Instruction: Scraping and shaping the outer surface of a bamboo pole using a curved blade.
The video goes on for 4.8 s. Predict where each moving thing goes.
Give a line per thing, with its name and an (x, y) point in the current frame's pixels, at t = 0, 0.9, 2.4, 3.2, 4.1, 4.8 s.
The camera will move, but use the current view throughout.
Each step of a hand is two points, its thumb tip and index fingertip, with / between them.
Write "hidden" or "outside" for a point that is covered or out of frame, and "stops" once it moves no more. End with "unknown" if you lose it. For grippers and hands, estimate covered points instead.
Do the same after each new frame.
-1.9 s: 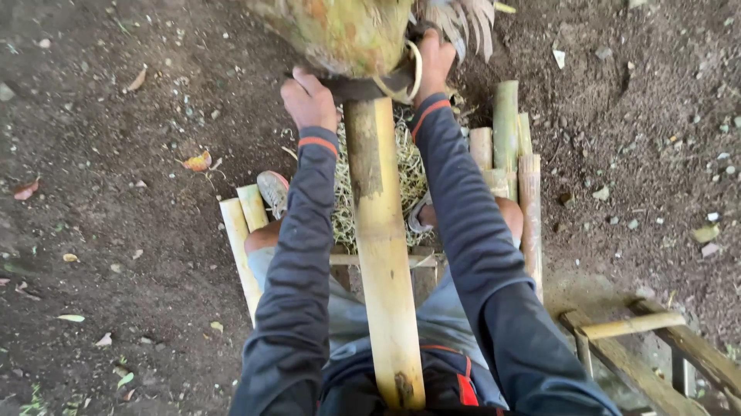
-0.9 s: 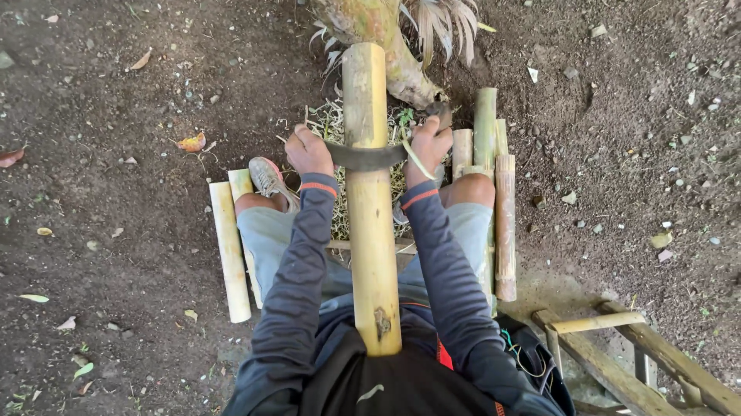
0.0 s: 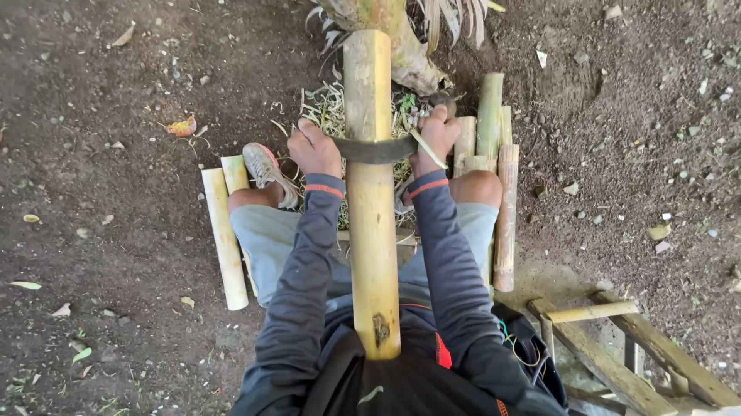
curved dark blade: (386, 150) (386, 39) (391, 127) (388, 32) (385, 67) (387, 134)
left hand: (304, 121)/(319, 143) outside/(310, 22) (309, 100)/(322, 122) (300, 1)/(311, 21) (299, 43)/(311, 60) (303, 114)/(320, 131)
right hand: (441, 103)/(436, 113) outside/(440, 3) (452, 79)/(447, 89) outside (447, 11)/(443, 24) (449, 75)/(444, 85)

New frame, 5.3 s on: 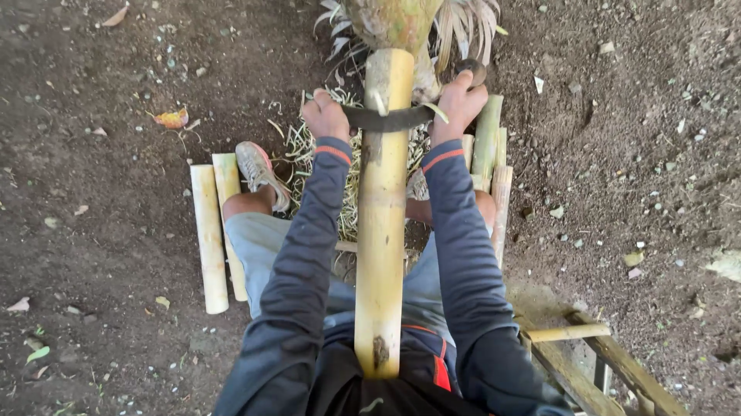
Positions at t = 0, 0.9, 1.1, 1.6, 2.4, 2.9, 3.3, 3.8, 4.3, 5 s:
curved dark blade: (398, 119) (396, 51) (394, 68) (391, 190) (392, 138) (391, 68) (392, 44) (393, 56) (391, 179) (402, 191)
left hand: (316, 89)/(333, 106) (310, 17)/(329, 39) (309, 27)/(326, 50) (306, 162)/(315, 174) (312, 116)/(324, 130) (306, 42)/(324, 62) (306, 21)/(316, 34) (311, 28)/(323, 47) (367, 247)/(396, 246) (406, 273)/(404, 259)
right hand: (469, 69)/(461, 81) (462, 2)/(456, 19) (464, 23)/(458, 37) (451, 143)/(446, 146) (458, 78)/(449, 87) (460, 11)/(453, 24) outside outside/(447, 10) (461, 130)/(450, 135) (474, 153)/(460, 160)

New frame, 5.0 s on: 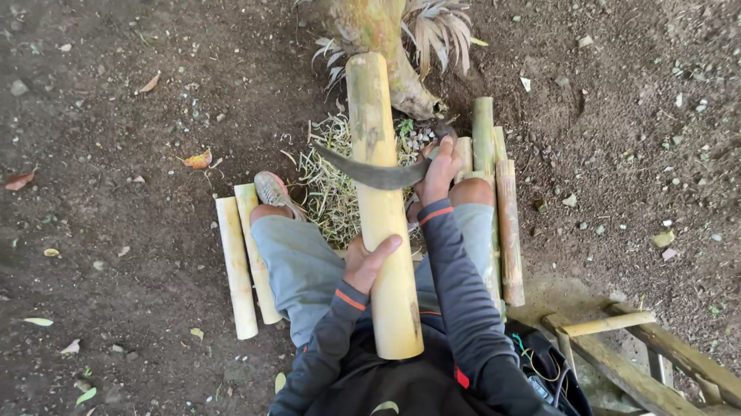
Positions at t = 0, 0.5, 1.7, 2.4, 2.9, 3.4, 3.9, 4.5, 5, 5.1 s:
thick yellow bamboo pole: (381, 206) (376, 176) stops
curved dark blade: (391, 178) (386, 179) (379, 144) (367, 76) (378, 132) (380, 164) (378, 121) (378, 77) (384, 110) (387, 124)
left hand: (394, 239)/(395, 232) (343, 187)/(345, 185) (308, 116)/(320, 142) (302, 44)/(316, 68) (317, 102)/(324, 123) (319, 140)/(327, 164) (320, 91)/(328, 114) (319, 41)/(328, 68) (318, 86)/(325, 105) (320, 100)/(327, 120)
right hand: (450, 134)/(439, 142) (441, 134)/(431, 137) (433, 101)/(421, 111) (420, 39)/(414, 47) (428, 97)/(420, 107) (428, 122)/(418, 133) (424, 82)/(417, 91) (425, 40)/(419, 50) (435, 72)/(432, 80) (438, 88)/(436, 94)

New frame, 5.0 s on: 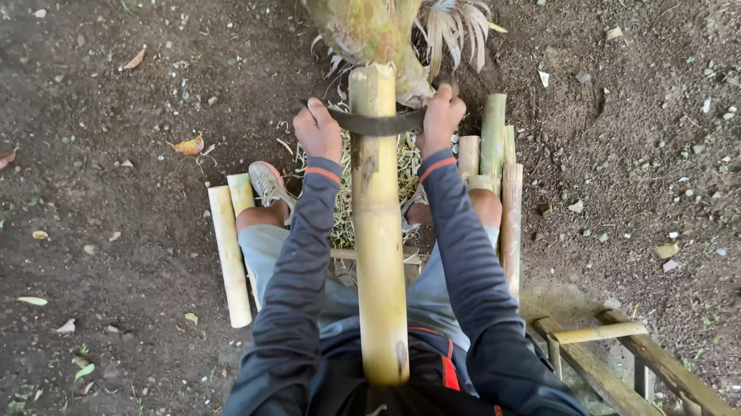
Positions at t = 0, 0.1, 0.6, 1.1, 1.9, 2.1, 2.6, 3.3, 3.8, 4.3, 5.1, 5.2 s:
curved dark blade: (387, 125) (389, 142) (388, 178) (385, 135) (380, 61) (379, 50) (385, 138) (383, 130) (386, 66) (380, 61) (383, 161) (383, 148)
left hand: (313, 100)/(321, 118) (315, 116)/(323, 136) (314, 159)/(330, 184) (307, 111)/(321, 137) (305, 34)/(315, 52) (307, 29)/(314, 45) (310, 117)/(326, 144) (306, 110)/(320, 130) (306, 43)/(322, 66) (309, 47)/(317, 61) (310, 148)/(326, 168) (309, 132)/(324, 151)
right hand: (445, 84)/(441, 91) (447, 103)/(444, 107) (443, 128)/(436, 134) (443, 85)/(439, 93) (438, 11)/(435, 22) (433, 17)/(432, 25) (444, 91)/(438, 98) (445, 73)/(439, 81) (452, 13)/(452, 27) (441, 17)/(430, 30) (442, 101)/(436, 110) (442, 88)/(436, 96)

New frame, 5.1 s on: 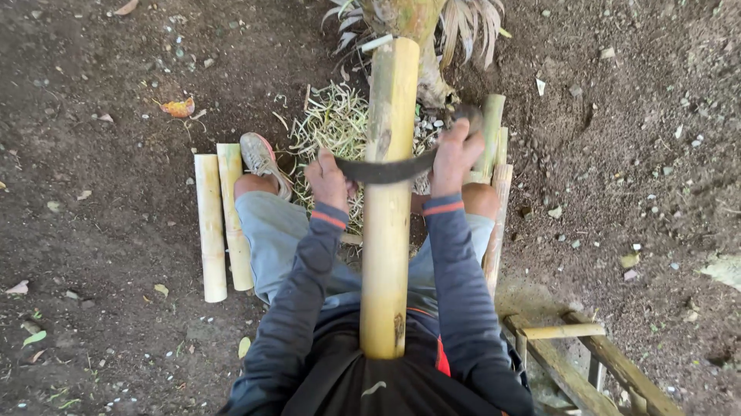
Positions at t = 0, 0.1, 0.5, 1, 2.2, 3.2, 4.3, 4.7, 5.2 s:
thick yellow bamboo pole: (387, 198) (387, 198) (387, 198) (387, 198) (390, 213) (387, 221) stops
curved dark blade: (397, 171) (399, 158) (401, 158) (401, 88) (440, 113) (420, 177) (421, 124) (422, 121) (423, 155)
left hand: (324, 150)/(338, 172) (324, 133)/(338, 154) (321, 136)/(330, 146) (322, 63)/(334, 83) (401, 247)/(398, 234) (393, 187)/(395, 180) (386, 111)/(380, 111) (381, 114)/(376, 112) (382, 154)/(375, 155)
right hand: (464, 118)/(455, 126) (465, 105)/(456, 112) (470, 109)/(461, 113) (477, 31)/(472, 43) (494, 121)/(489, 119) (466, 164)/(454, 164) (430, 134)/(446, 121) (422, 131)/(447, 119) (424, 163)/(444, 155)

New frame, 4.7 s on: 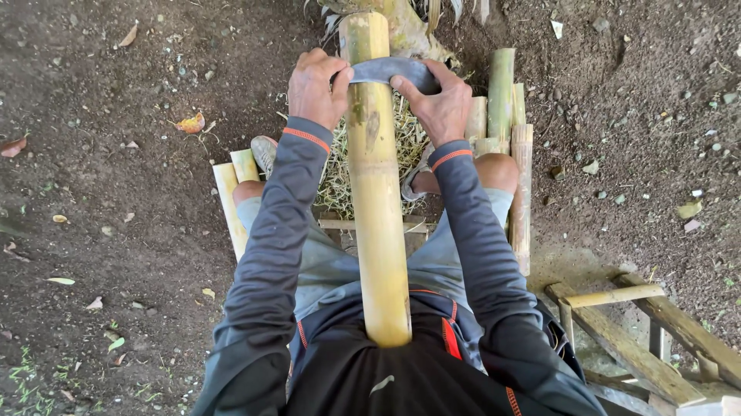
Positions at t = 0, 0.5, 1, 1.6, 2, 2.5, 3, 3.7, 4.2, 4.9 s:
curved dark blade: (394, 70) (400, 107) (398, 87) (405, 108) (403, 92) (402, 99) (403, 109) (404, 114) (406, 132) (400, 89)
left hand: (349, 71)/(343, 70) (356, 113)/(348, 115) (346, 91)/(344, 95) (355, 114)/(347, 118) (356, 96)/(349, 101) (355, 103)/(348, 106) (356, 113)/(353, 119) (358, 119)/(350, 126) (360, 146)/(354, 153) (352, 108)/(345, 114)
right hand: (395, 81)/(423, 63) (402, 114)/(426, 103) (398, 99)/(426, 90) (406, 114)/(429, 103) (404, 107)/(434, 95) (403, 108)/(432, 98) (408, 120)/(433, 114) (405, 125)/(434, 118) (408, 137)/(433, 126) (401, 104)/(434, 99)

